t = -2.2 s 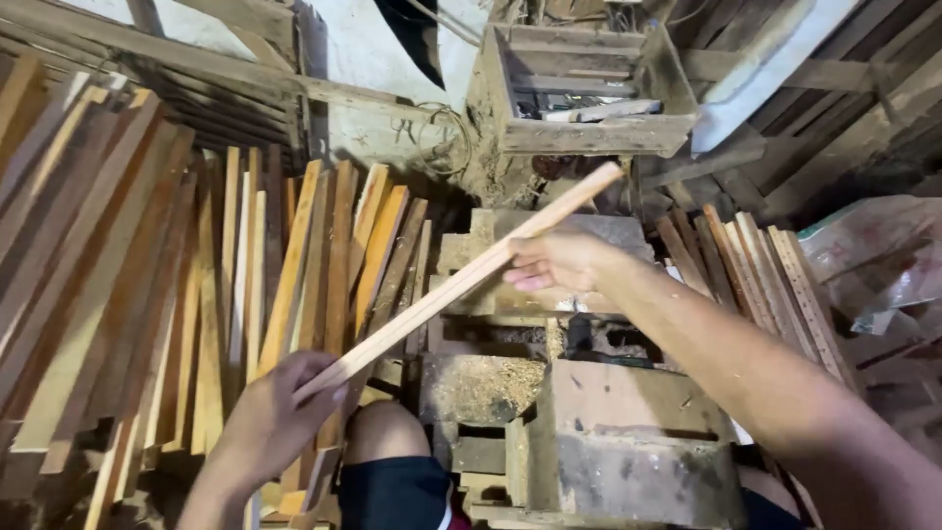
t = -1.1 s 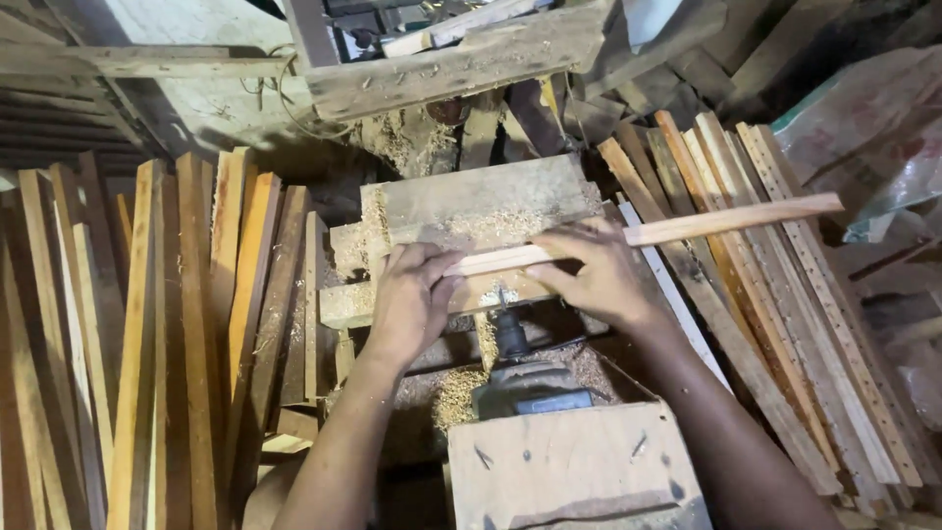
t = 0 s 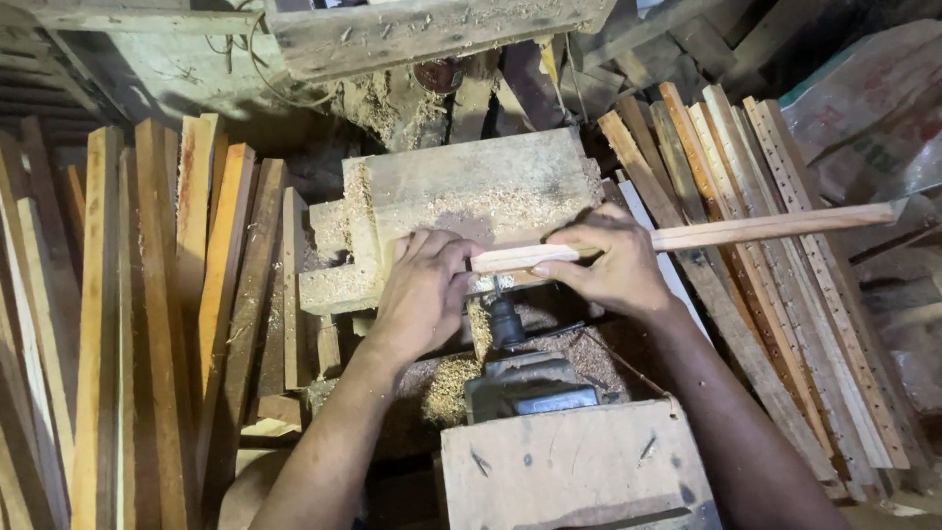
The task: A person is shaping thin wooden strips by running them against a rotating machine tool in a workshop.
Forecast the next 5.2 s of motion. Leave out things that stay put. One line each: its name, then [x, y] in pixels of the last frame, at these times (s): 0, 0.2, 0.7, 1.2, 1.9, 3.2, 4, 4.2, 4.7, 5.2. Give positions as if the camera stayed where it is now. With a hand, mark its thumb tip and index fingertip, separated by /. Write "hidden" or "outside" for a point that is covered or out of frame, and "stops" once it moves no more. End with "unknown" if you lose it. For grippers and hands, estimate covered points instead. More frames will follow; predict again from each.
pale pinkish wooden strip: [677, 238] [679, 239] [659, 245] [658, 249] [633, 247] [600, 246] [583, 248] [585, 250] [574, 247] [561, 255]
left hand: [469, 280]/[477, 260] [467, 281]/[479, 259] [467, 281]/[465, 262] [467, 281]/[463, 261] [444, 286]/[441, 267] [442, 285]/[432, 263] [457, 291]/[450, 261] [460, 286]/[449, 262] [453, 280]/[445, 258] [438, 288]/[426, 266]
right hand: [544, 270]/[554, 247] [543, 272]/[555, 248] [523, 271]/[533, 250] [524, 274]/[534, 251] [542, 274]/[554, 249] [545, 272]/[557, 247] [545, 271]/[556, 243] [543, 273]/[554, 247] [548, 270]/[558, 240] [551, 274]/[564, 247]

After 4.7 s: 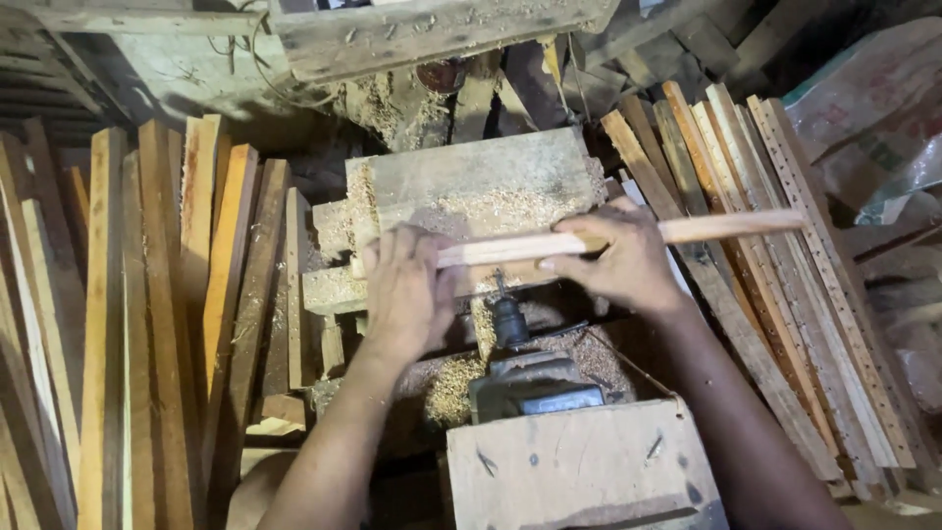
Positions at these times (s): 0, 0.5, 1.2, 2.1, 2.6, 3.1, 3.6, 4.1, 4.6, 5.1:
pale pinkish wooden strip: [577, 243] [564, 251] [542, 251] [520, 252] [518, 254] [497, 255] [483, 248] [474, 257] [448, 260] [446, 268]
left hand: [455, 276]/[448, 254] [441, 284]/[428, 262] [460, 280]/[447, 258] [460, 278]/[453, 258] [460, 280]/[451, 259] [467, 279]/[455, 254] [451, 269]/[442, 249] [469, 278]/[456, 253] [467, 277]/[460, 252] [468, 284]/[459, 262]
right hand: [551, 266]/[561, 236] [554, 270]/[567, 243] [532, 268]/[544, 243] [544, 270]/[555, 241] [543, 270]/[553, 240] [546, 268]/[557, 239] [552, 261]/[562, 229] [546, 268]/[560, 238] stops

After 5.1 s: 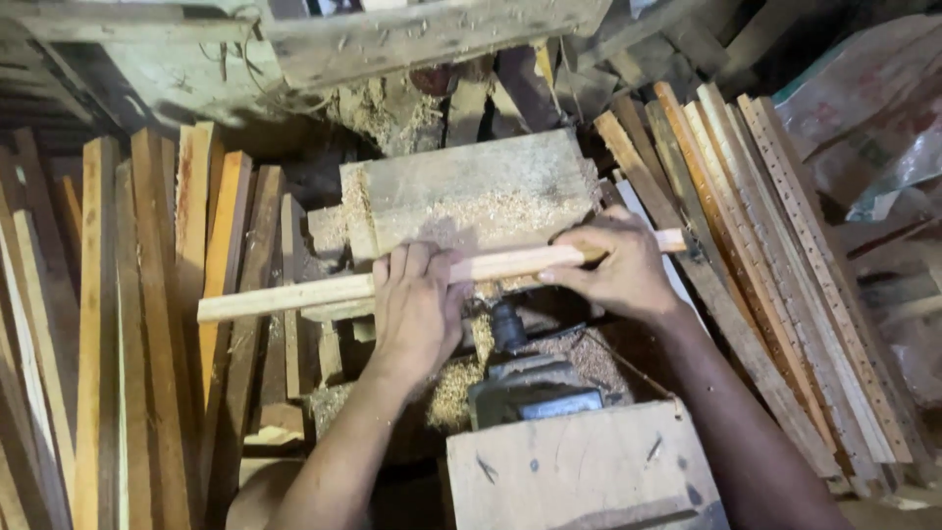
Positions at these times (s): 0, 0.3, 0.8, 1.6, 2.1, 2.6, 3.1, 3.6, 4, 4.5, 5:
pale pinkish wooden strip: [445, 274] [429, 263] [423, 273] [401, 275] [384, 273] [376, 279] [361, 275] [353, 279] [332, 279] [325, 280] [305, 284]
left hand: [466, 289]/[457, 268] [447, 282]/[449, 257] [468, 281]/[460, 259] stops
right hand: [549, 276]/[560, 249] [550, 268]/[560, 238] [547, 272]/[560, 243] [547, 273]/[558, 244] [540, 272]/[545, 245] [540, 278]/[550, 250] [541, 275]/[548, 245] [540, 272]/[549, 243] [533, 275]/[538, 248] [529, 267]/[537, 238] [529, 273]/[531, 247]

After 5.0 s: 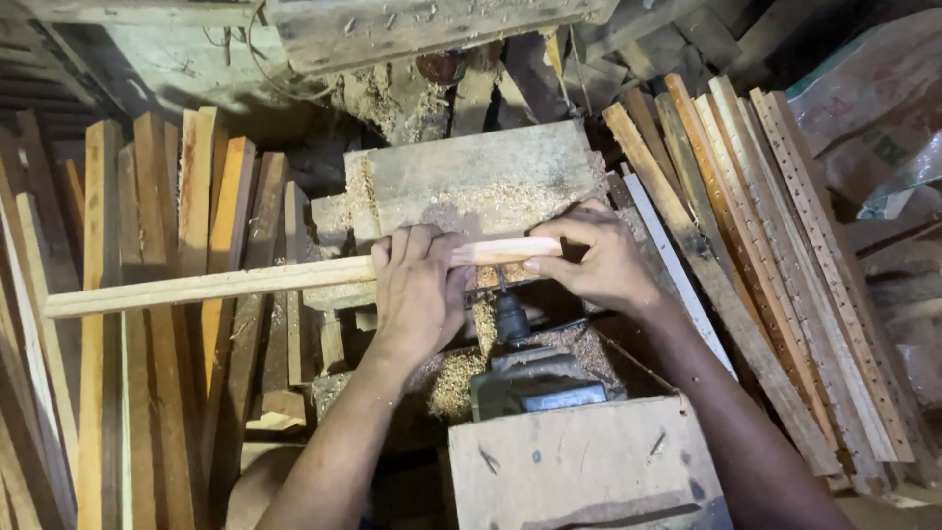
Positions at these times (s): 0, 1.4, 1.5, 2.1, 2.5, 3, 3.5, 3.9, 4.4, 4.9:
pale pinkish wooden strip: [306, 275] [272, 277] [267, 281] [257, 283] [257, 286] [312, 265] [561, 207] [751, 266] [719, 231] [719, 231]
golden-brown wooden strip: [163, 321] [163, 321] [163, 321] [163, 321] [163, 321] [163, 321] [163, 321] [163, 321] [163, 321] [59, 458]
left hand: [468, 277]/[460, 249] [458, 269]/[455, 250] [468, 272]/[464, 248] [469, 273]/[462, 252] [470, 279]/[462, 256] [355, 279]/[345, 244] [596, 248]/[613, 219] [752, 290]/[759, 245] [366, 258]/[358, 226] [212, 438]/[133, 461]
right hand: [532, 266]/[535, 240] [526, 259]/[518, 234] [523, 260]/[516, 236] [518, 264]/[510, 237] [520, 272]/[516, 246] [570, 245]/[561, 218] [717, 333]/[721, 299] [782, 375]/[801, 354] [696, 311]/[704, 267] [311, 392]/[277, 343]

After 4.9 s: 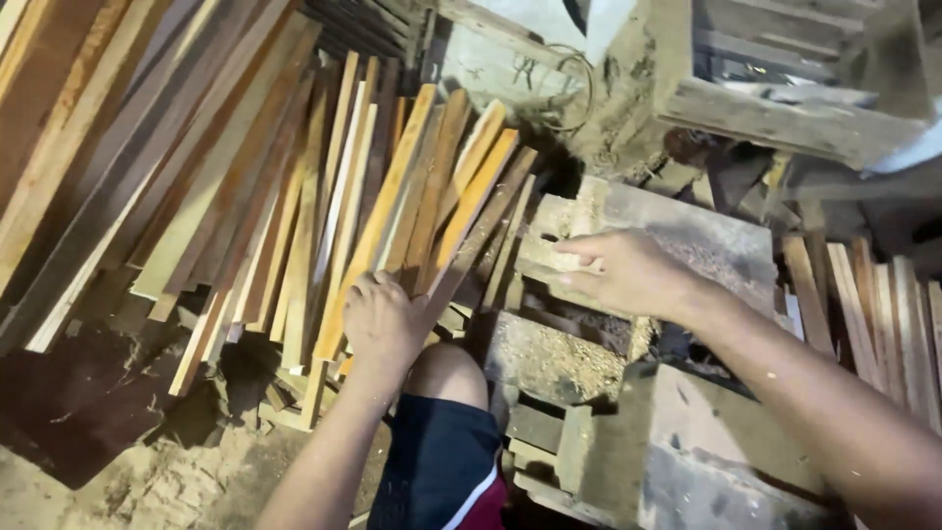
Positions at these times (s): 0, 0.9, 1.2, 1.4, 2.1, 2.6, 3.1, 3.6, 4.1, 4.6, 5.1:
golden-brown wooden strip: [412, 250] [517, 166] [528, 180] [646, 222] [743, 267] [744, 272] [817, 295] [873, 312] [897, 326] stops
left hand: [430, 303]/[385, 288] [522, 267]/[546, 278] [492, 159]/[495, 167] [521, 186]/[513, 189] [562, 205]/[541, 189] [567, 212]/[551, 197] [620, 265]/[611, 246] [650, 285]/[663, 270] [662, 295]/[675, 277] [670, 296]/[680, 281] [667, 296]/[684, 282]
right hand: [560, 295]/[549, 255] [504, 210]/[507, 215] [598, 250]/[593, 223] [676, 270]/[691, 235] [745, 307]/[753, 285] [817, 325]/[792, 334] [858, 324]/[831, 345] [716, 308]/[727, 288] [734, 321]/[752, 301] stops

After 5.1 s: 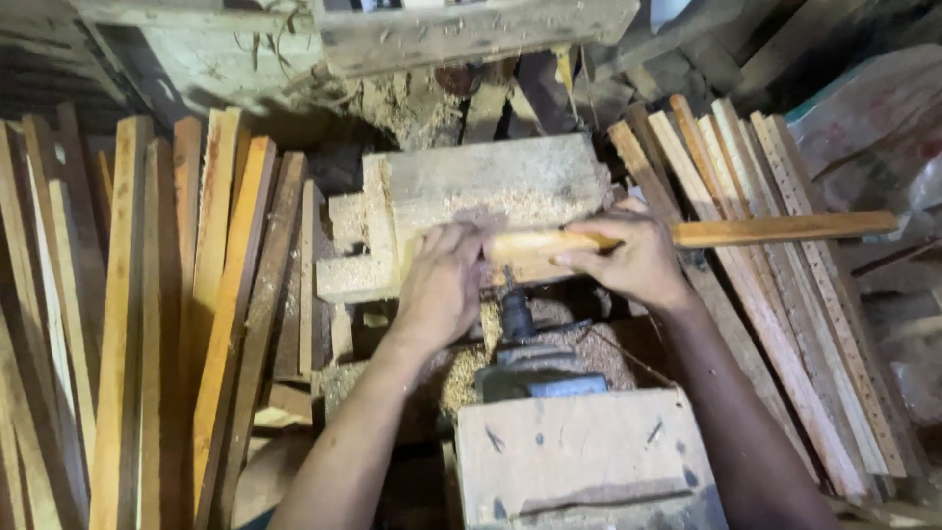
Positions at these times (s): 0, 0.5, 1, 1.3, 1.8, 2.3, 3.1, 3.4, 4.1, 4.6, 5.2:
golden-brown wooden strip: [687, 234] [672, 233] [668, 235] [653, 235] [650, 239] [635, 238] [613, 234] [615, 238] [592, 241] [597, 246] [573, 241]
left hand: [482, 269]/[496, 243] [482, 268]/[482, 245] [481, 263]/[476, 240] [463, 271]/[461, 241] [463, 273]/[461, 248] [472, 269]/[465, 240] [446, 270]/[442, 244] [447, 272]/[439, 243] [476, 273]/[463, 241] [474, 276]/[462, 247] [447, 270]/[436, 247]
right hand: [568, 261]/[574, 232] [548, 260]/[555, 233] [551, 259]/[558, 222] [571, 265]/[584, 233] [572, 268]/[584, 239] [551, 264]/[563, 235] [571, 260]/[582, 227] [567, 264]/[580, 233] [544, 263]/[558, 236] [545, 271]/[561, 242] [561, 266]/[579, 237]

